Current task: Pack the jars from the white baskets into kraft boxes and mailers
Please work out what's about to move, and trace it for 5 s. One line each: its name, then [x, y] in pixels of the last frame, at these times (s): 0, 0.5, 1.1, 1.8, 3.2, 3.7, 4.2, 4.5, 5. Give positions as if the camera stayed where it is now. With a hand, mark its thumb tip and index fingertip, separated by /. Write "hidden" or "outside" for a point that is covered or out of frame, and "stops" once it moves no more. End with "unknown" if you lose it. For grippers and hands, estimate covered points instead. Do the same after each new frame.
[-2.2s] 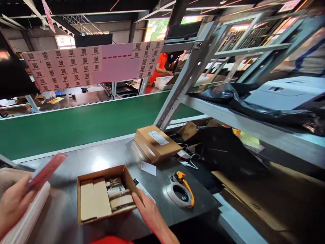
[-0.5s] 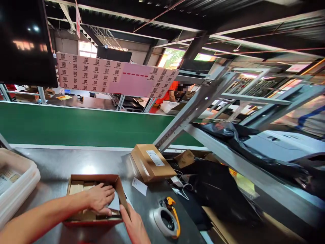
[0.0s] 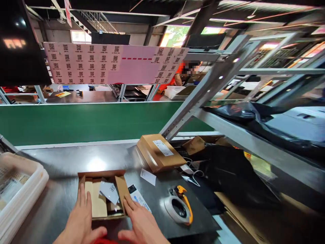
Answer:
kraft cardboard box: [103, 197] [102, 195] [102, 195] [99, 200] [102, 208] [96, 203] [99, 205] [99, 205] [99, 207]
bunch of paper cards and packets: [109, 192] [109, 192] [109, 192] [109, 192] [109, 192] [100, 190] [132, 156] [139, 157] [138, 155]
left hand: [101, 231]/[89, 194] [110, 235]/[99, 190] [103, 191]/[99, 169] [88, 197]/[93, 185] [82, 206]/[77, 211] [80, 205]/[80, 189] [89, 210]/[95, 191] [93, 224]/[102, 199] [92, 223]/[104, 199]
right hand: [120, 237]/[119, 201] [118, 232]/[110, 203] [108, 197]/[115, 178] [105, 214]/[112, 186] [116, 212]/[118, 210] [111, 201]/[107, 194] [122, 192]/[117, 185] [124, 194]/[118, 185] [125, 192]/[120, 190]

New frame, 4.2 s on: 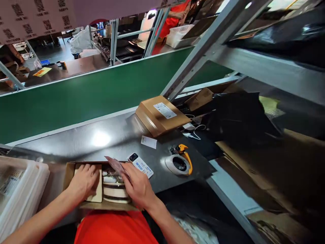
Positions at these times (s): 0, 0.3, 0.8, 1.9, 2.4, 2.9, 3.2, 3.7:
kraft cardboard box: [102, 186] [102, 185] [102, 188] [108, 184] [108, 182] [103, 182] [101, 186] [101, 181]
bunch of paper cards and packets: [117, 166] [134, 150] [132, 155] [61, 197] [66, 191] hidden hidden hidden
left hand: [93, 192]/[97, 172] [98, 203]/[105, 177] [98, 201]/[107, 177] [87, 192]/[94, 173] [85, 192]/[90, 171] [85, 191]/[87, 172] [75, 195]/[69, 179] [96, 186]/[95, 170]
right hand: [123, 171]/[116, 166] [126, 172]/[119, 163] [127, 170]/[120, 168] [112, 169]/[105, 165] [111, 169]/[110, 169] [103, 173]/[100, 171] [135, 186]/[136, 170] [117, 192]/[118, 187]

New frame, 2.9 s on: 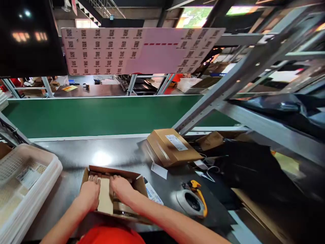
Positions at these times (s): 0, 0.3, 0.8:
left hand: [96, 198]/[100, 180] [89, 197]/[86, 180] [109, 195]/[109, 180]
right hand: [116, 185]/[112, 182] [149, 204]/[150, 188] [129, 207]/[130, 202]

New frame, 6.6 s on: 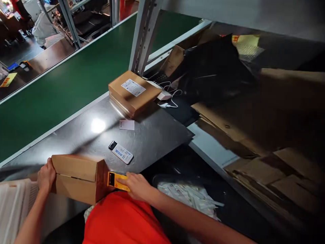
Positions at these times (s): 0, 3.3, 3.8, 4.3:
kraft cardboard box: hidden [71, 176] [71, 168] [57, 164]
orange tape dispenser: [118, 182] hidden hidden [64, 172]

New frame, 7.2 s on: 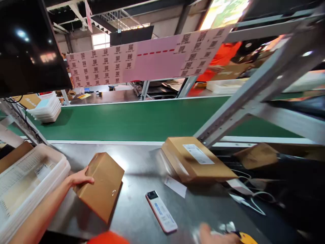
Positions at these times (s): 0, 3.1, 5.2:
orange tape dispenser: [239, 237] outside outside
printed shipping label: [43, 172] [106, 199] [101, 211]
left hand: [91, 183]/[93, 173] [97, 205]/[98, 206] [104, 182]/[107, 184]
right hand: [191, 208]/[213, 207] [107, 182]/[107, 184] [104, 189]/[110, 190]

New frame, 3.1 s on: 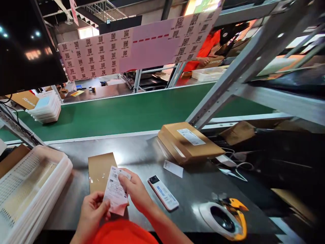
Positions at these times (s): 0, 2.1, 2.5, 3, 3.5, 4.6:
printed shipping label: [117, 190] [112, 204] [109, 201] [110, 205] [106, 203] [106, 205]
left hand: [108, 198]/[108, 199] [112, 175]/[115, 176] [112, 178]/[115, 182] [113, 179]/[115, 183] [112, 181]/[112, 185] [113, 181]/[111, 186]
right hand: [116, 173]/[115, 176] [114, 181]/[119, 182] [114, 181]/[112, 179] [114, 182]/[113, 179] [112, 182]/[110, 181] [113, 184]/[111, 182]

